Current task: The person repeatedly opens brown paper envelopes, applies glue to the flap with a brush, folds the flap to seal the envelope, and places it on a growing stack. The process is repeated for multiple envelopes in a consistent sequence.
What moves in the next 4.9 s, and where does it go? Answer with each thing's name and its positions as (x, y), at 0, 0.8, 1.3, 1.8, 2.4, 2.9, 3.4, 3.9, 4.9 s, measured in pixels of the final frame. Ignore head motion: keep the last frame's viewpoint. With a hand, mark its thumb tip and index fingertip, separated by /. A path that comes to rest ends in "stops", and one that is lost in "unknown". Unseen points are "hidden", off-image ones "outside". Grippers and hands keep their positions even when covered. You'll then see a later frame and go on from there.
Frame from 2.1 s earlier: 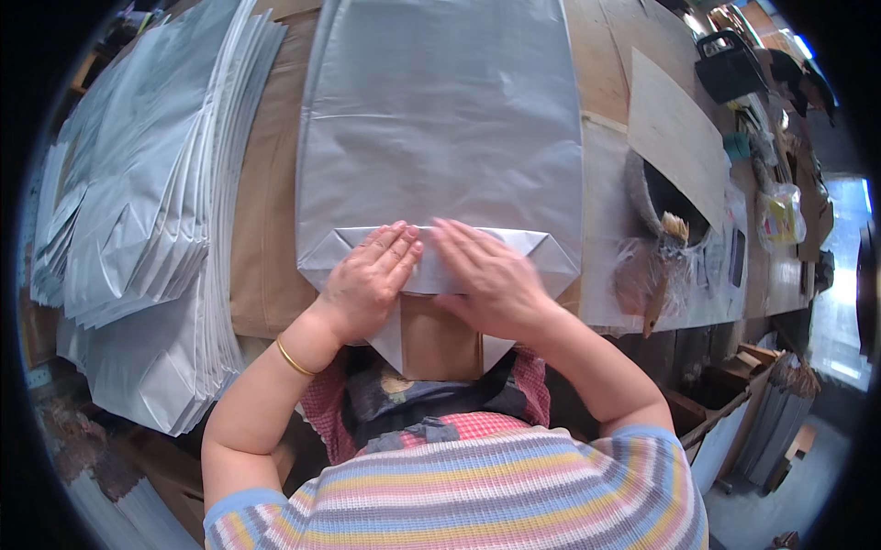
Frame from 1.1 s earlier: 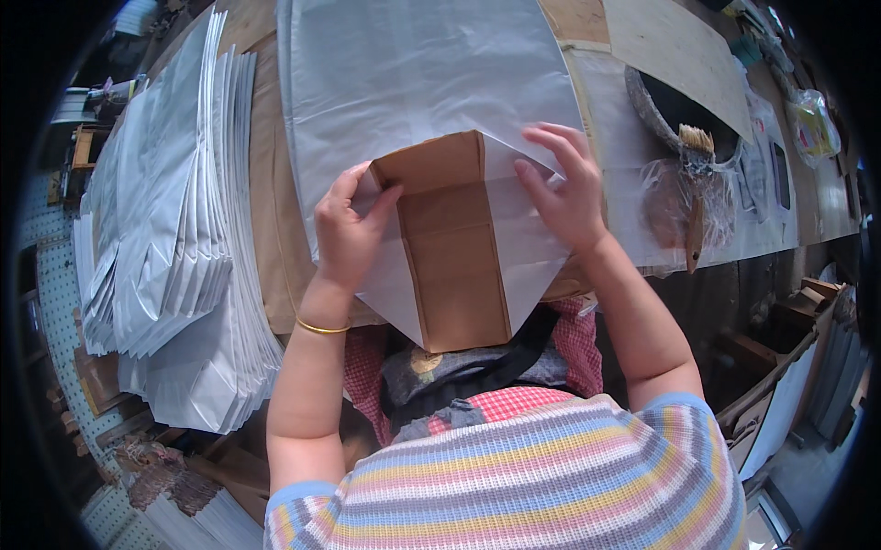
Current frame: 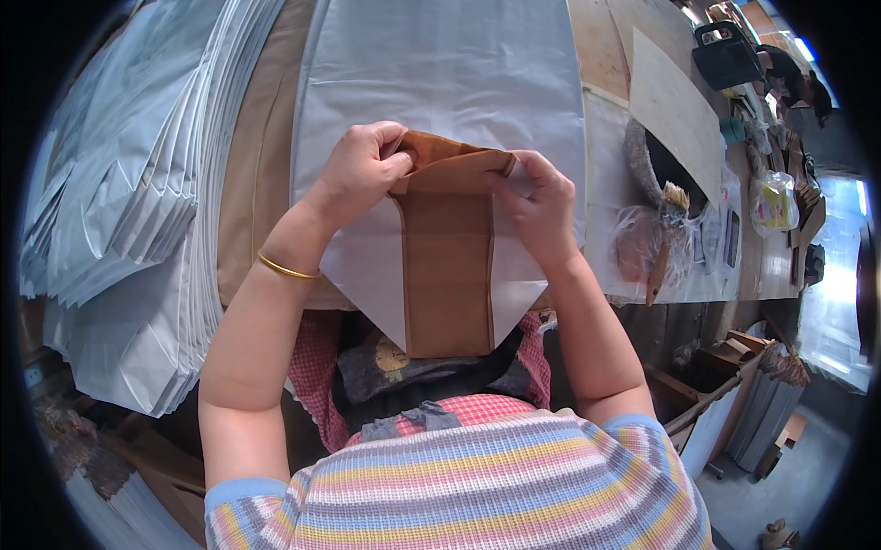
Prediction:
white paper bag with brown lining: (443, 126) (446, 115) (445, 121) (440, 125) (441, 125) (447, 113) (449, 106) (469, 79) (456, 99)
wooden-handled glue brush: (668, 234) (668, 234) (668, 234) (668, 234) (668, 234) (668, 234) (668, 234) (692, 250) (684, 212)
left hand: (403, 154)/(401, 159) (450, 165)/(452, 158) (458, 159)/(454, 155) (426, 125)/(416, 123) (328, 256)/(332, 228) (366, 228)/(386, 188) (394, 214)/(384, 207) (397, 253)/(389, 208) (375, 265)/(373, 248)
right hand: (488, 178)/(497, 162) (516, 166)/(507, 158) (476, 219)/(486, 219) (476, 291)/(495, 229) (541, 255)/(523, 208) (547, 234)/(528, 199) (512, 210)/(518, 207) (674, 271)/(680, 260) (717, 230)/(708, 215)

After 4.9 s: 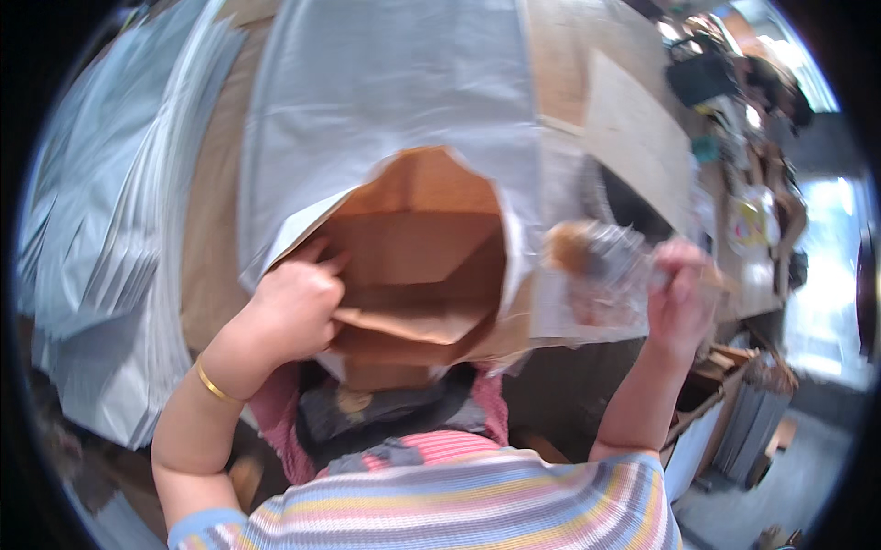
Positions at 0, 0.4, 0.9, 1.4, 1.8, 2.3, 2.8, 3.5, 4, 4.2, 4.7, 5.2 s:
wooden-handled glue brush: (626, 261) (419, 266) (458, 265) (506, 277) (515, 173) (452, 181) (450, 181) (433, 189) (432, 286) (474, 326) (414, 263) (487, 267)
left hand: (321, 317)/(319, 299) (333, 312)/(328, 298) (348, 257)/(337, 256) (348, 237)/(338, 234) (351, 241)/(353, 240) (339, 237)/(314, 190) (343, 242)/(303, 178) (337, 301)/(340, 300) (356, 252)/(353, 249) (356, 242)/(351, 239) (348, 233)/(329, 228) (351, 234)/(348, 229)
right hand: (668, 276)/(659, 259) (423, 275)/(404, 255) (454, 256)/(450, 256) (493, 263)/(498, 270) (552, 189)/(525, 167) (505, 189)/(467, 174) (498, 189)/(466, 173) (485, 184)/(443, 172) (431, 337)/(429, 318) (483, 344)/(473, 329) (387, 255)/(391, 261) (476, 256)/(477, 252)

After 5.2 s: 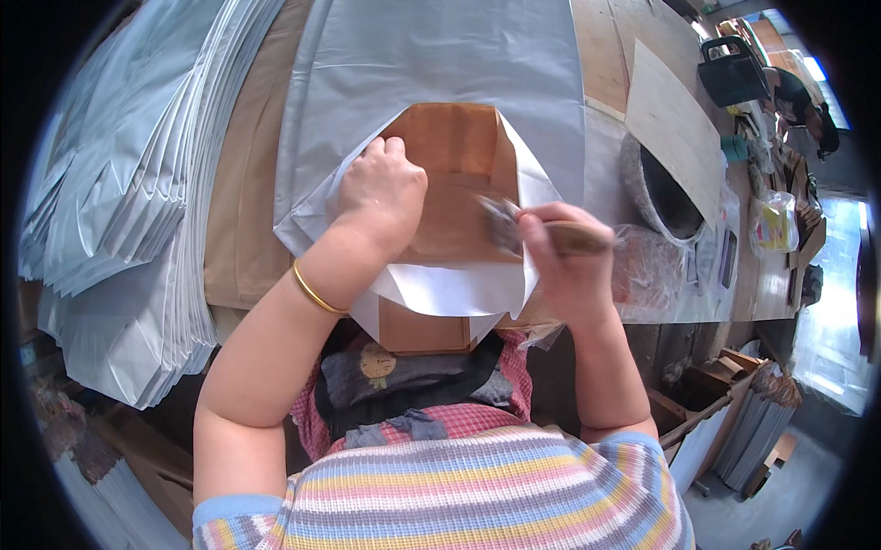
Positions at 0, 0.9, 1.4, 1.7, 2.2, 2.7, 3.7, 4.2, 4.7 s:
white paper bag with brown lining: (438, 110) (443, 109) (445, 109) (436, 110) (436, 115) (433, 115) (442, 106) (436, 93) (447, 94)
wooden-handled glue brush: (540, 231) (493, 174) (511, 326) (479, 347) (477, 319) (438, 343) (546, 142) (407, 188) (480, 111)
left hand: (394, 192)/(391, 187) (388, 242)/(391, 189) (393, 222)/(394, 166) (392, 215)/(394, 168) (391, 199)/(401, 171) (390, 196)/(401, 170) (386, 207)/(397, 180) (391, 210)/(374, 186) (388, 206)/(372, 192)
right hand: (529, 220)/(528, 216) (530, 172)/(500, 160) (509, 342)/(504, 322) (487, 343)/(480, 335) (470, 302)/(473, 313) (452, 355)/(433, 337) (530, 140)/(530, 141) (416, 208)/(398, 190) (462, 114)/(465, 106)

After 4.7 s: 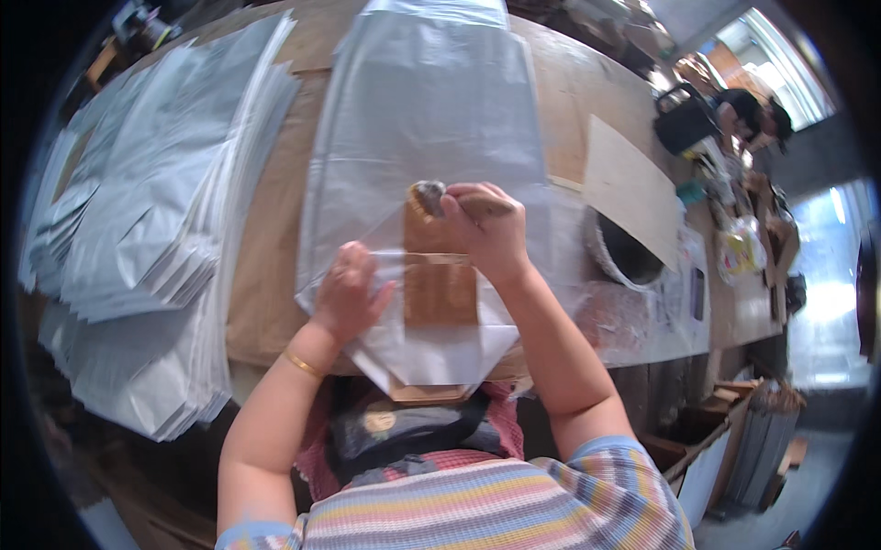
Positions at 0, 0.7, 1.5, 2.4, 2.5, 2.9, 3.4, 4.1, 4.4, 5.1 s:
white paper bag with brown lining: (429, 186) (429, 188) (428, 200) (422, 205) (421, 207) (420, 195) (427, 192) (221, 92) (136, 163) (189, 161)
white paper bag with brown lining: (429, 393) (429, 393) (429, 393) (429, 393) (429, 393) (429, 393) (429, 393) (429, 393) (429, 393) (417, 196)
wooden-handled glue brush: (457, 202) (626, 310) stops
left hand: (385, 283)/(372, 271) (363, 273)/(356, 257) (366, 331)/(384, 303) (384, 291)/(367, 298) (383, 283)/(364, 289) (392, 279)/(349, 287) (412, 336)/(396, 266) (220, 185)/(216, 166) (99, 286)/(109, 253) (359, 267)/(351, 237)
right hand: (444, 205)/(445, 198) (608, 331)/(605, 315) (512, 334)/(478, 303) (479, 298)/(488, 298) (477, 292)/(493, 294) (485, 277)/(496, 285) (439, 331)/(463, 276) (472, 305)/(465, 291) (457, 309)/(450, 299) (478, 266)/(485, 246)

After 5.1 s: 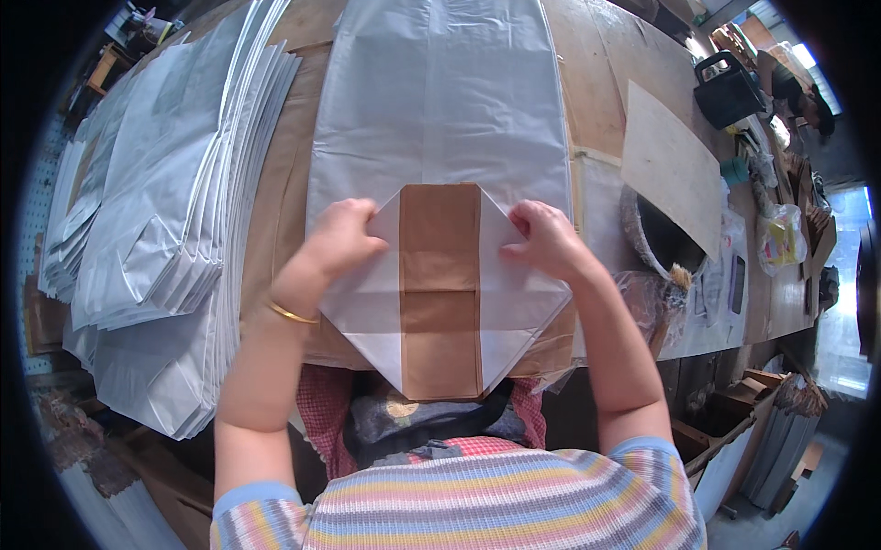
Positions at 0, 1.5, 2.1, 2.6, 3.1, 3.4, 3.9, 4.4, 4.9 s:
white paper bag with brown lining: (440, 172) (444, 202) (439, 210) (434, 186) (438, 183) (446, 200) (457, 204) stops
left hand: (380, 249)/(370, 218) (346, 259)/(357, 230) (333, 248)/(334, 251) (389, 316)/(379, 253) (384, 322)/(357, 257) (373, 266)/(357, 210) (402, 241)/(386, 212) (394, 237)/(385, 216) (390, 239)/(386, 211)
right hand: (509, 248)/(517, 226) (513, 250)/(504, 232) (529, 252)/(523, 248) (497, 305)/(483, 250) (491, 308)/(489, 249) (503, 245)/(500, 220) (497, 238)/(494, 218) (416, 264)/(398, 236) (419, 265)/(402, 227)

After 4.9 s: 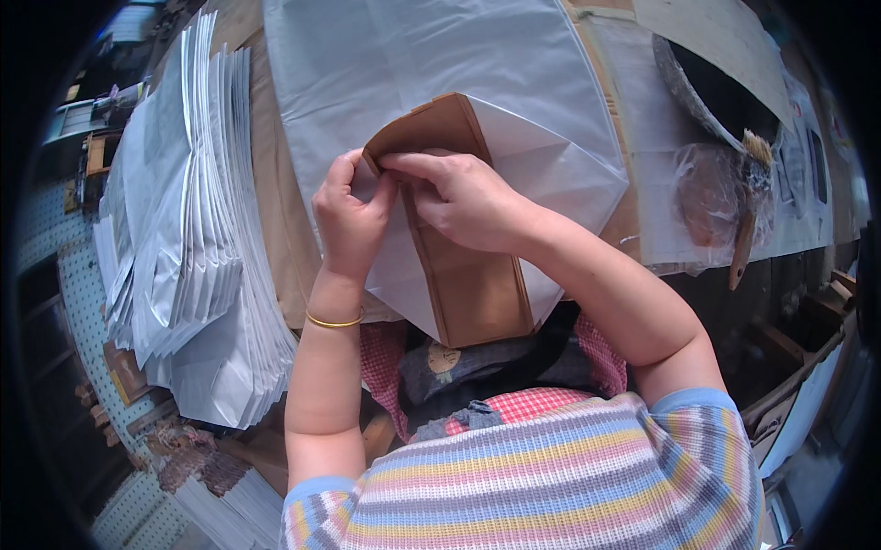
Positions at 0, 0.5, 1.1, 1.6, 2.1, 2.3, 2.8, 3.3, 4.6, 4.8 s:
white paper bag with brown lining: (435, 110) (434, 112) (433, 113) (415, 110) (415, 110) (412, 110) (409, 116) (408, 115) (411, 102) (415, 99)
left hand: (387, 176)/(372, 148) (391, 164)/(373, 144) (358, 169)/(377, 151) (390, 144)/(402, 137) (395, 141)/(395, 153) (398, 143)/(402, 147) (401, 144)/(407, 145) (399, 145)/(407, 144) (430, 156)/(428, 133) (452, 155)/(439, 143)
right hand: (422, 193)/(390, 160) (429, 187)/(396, 150) (410, 179)/(397, 170) (461, 167)/(461, 146) (492, 143)/(493, 117) (508, 129)/(499, 101) (511, 121)/(510, 110) (505, 127)/(508, 109) (517, 106)/(515, 91) (516, 103)/(517, 86)

